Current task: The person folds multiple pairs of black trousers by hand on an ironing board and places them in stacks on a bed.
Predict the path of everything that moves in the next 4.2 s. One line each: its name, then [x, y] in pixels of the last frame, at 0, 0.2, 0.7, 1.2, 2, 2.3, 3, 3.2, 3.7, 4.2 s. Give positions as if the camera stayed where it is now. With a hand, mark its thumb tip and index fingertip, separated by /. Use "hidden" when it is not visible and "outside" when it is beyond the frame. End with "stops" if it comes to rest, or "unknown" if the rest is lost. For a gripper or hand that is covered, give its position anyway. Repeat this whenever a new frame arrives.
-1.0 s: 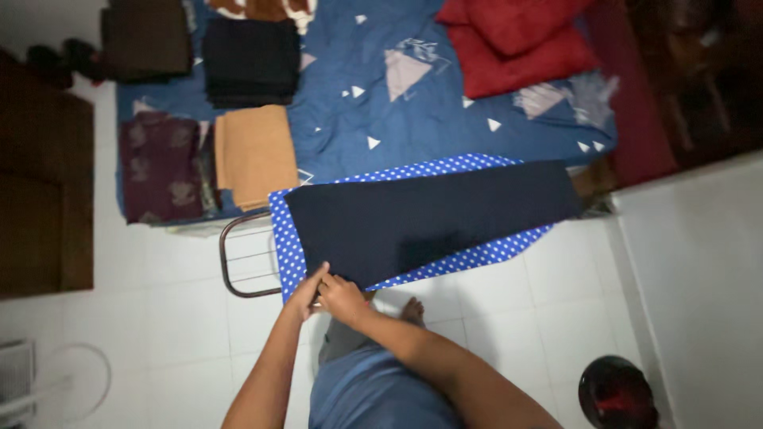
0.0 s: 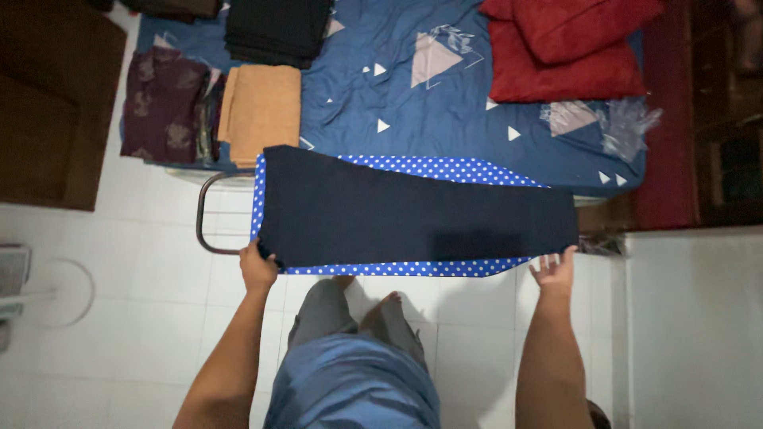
black trousers: [405, 214] [407, 218] [405, 223] [357, 229] [363, 235] [359, 237] [335, 227] [337, 231] [330, 252] [251, 334]
left hand: [273, 258]/[256, 239] [271, 261]/[257, 243] [270, 263]/[257, 242] [309, 207]/[322, 207] [327, 250]/[322, 226] [328, 246]/[320, 226] [313, 244]/[300, 239] [316, 249]/[308, 231] [338, 285]/[330, 252] [297, 342]/[240, 321]
right hand: [581, 240]/[560, 244] [590, 242]/[573, 238] [598, 247]/[618, 238] [349, 263]/[340, 248] [438, 243]/[455, 240] [427, 240]/[438, 236] [337, 254]/[358, 232] [341, 260]/[364, 236] [338, 261]/[339, 252] [278, 304]/[258, 297]

